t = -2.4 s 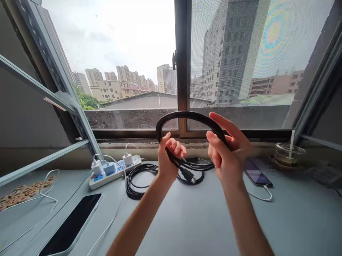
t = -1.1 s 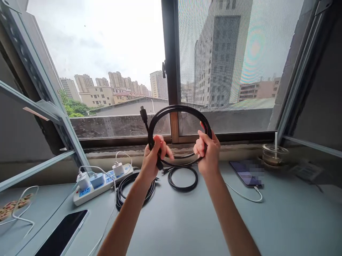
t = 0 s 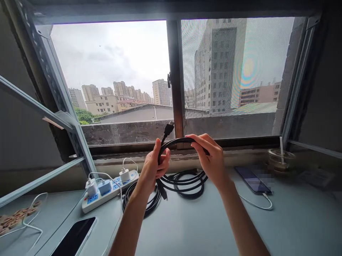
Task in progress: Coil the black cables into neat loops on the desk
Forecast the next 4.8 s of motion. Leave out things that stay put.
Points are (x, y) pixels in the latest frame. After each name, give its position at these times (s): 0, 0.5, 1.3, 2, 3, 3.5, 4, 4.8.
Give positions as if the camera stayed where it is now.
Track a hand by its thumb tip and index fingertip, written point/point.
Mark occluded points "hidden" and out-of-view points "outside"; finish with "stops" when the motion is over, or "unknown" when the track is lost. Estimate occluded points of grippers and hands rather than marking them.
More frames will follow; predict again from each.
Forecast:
black coiled cable: (183, 164) (198, 164) (174, 176) (167, 185) (183, 165) (195, 158) (192, 176) (192, 183)
left hand: (161, 138)/(169, 156) (175, 148)/(170, 133) (171, 152)/(167, 162) (177, 151)/(173, 146) (173, 144)/(163, 165) (183, 151)/(179, 158) (180, 172)/(179, 178) (164, 170)/(161, 172)
right hand: (193, 143)/(184, 137) (199, 141)/(192, 138) (181, 147)/(175, 142) (186, 150)/(180, 139) (199, 139)/(202, 138) (201, 139)/(201, 139) (197, 166)/(198, 164) (199, 173)/(201, 171)

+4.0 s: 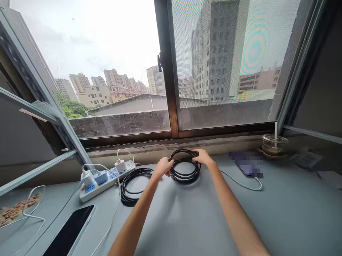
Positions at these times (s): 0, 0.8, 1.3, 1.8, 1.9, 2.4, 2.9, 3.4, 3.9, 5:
black coiled cable: (184, 165) (185, 171) stops
black HDMI cable: (137, 185) (137, 185) (141, 184) (141, 182) (141, 182) (140, 169) (137, 151) hidden (176, 173) (192, 173)
left hand: (174, 161)/(172, 167) (158, 160)/(155, 162) (147, 168)/(145, 168) unknown
right hand: (191, 155)/(192, 153) (193, 161)/(195, 159) (194, 149)/(195, 149) (196, 141)/(195, 140) (196, 140)/(195, 140) (190, 149)/(188, 147) (164, 162)/(166, 145) (167, 142)/(173, 131) (196, 124)/(201, 142) (202, 124)/(201, 139)

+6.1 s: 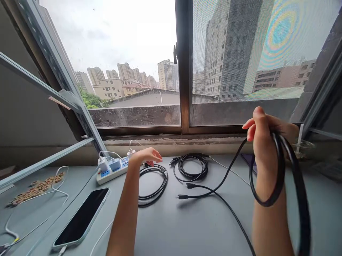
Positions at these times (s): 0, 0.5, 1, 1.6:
black HDMI cable: (270, 178) (282, 173) (289, 173) (297, 174)
black looped cable: (150, 185) (150, 182) (149, 176) (149, 176)
left hand: (162, 162)/(160, 162) (163, 166)/(162, 164) (168, 157)/(166, 155) (204, 168)/(201, 169)
right hand: (257, 109)/(242, 131) (279, 111)/(266, 129) unknown

